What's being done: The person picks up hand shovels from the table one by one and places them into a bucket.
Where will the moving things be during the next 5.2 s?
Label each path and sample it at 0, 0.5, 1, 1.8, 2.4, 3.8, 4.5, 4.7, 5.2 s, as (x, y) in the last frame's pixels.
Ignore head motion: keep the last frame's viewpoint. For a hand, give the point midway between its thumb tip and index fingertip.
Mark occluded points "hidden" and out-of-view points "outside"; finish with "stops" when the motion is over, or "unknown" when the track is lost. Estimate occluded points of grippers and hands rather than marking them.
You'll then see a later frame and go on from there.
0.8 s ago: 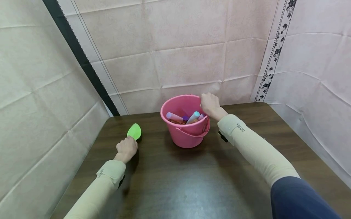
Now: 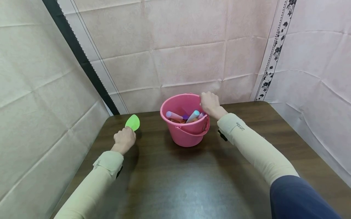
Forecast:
green plastic hand shovel: (131, 125) (130, 120) (131, 113) (141, 102) (154, 99) (179, 101) (186, 106) (188, 108) (189, 112)
left hand: (129, 133) (127, 128) (127, 121) (137, 111) (149, 107) (172, 108) (182, 112) (182, 114) (183, 116)

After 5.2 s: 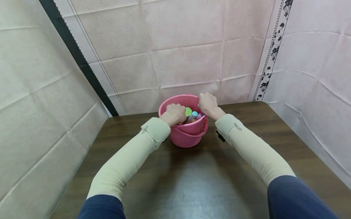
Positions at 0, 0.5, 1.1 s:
left hand: (181, 117) (182, 117) (182, 108)

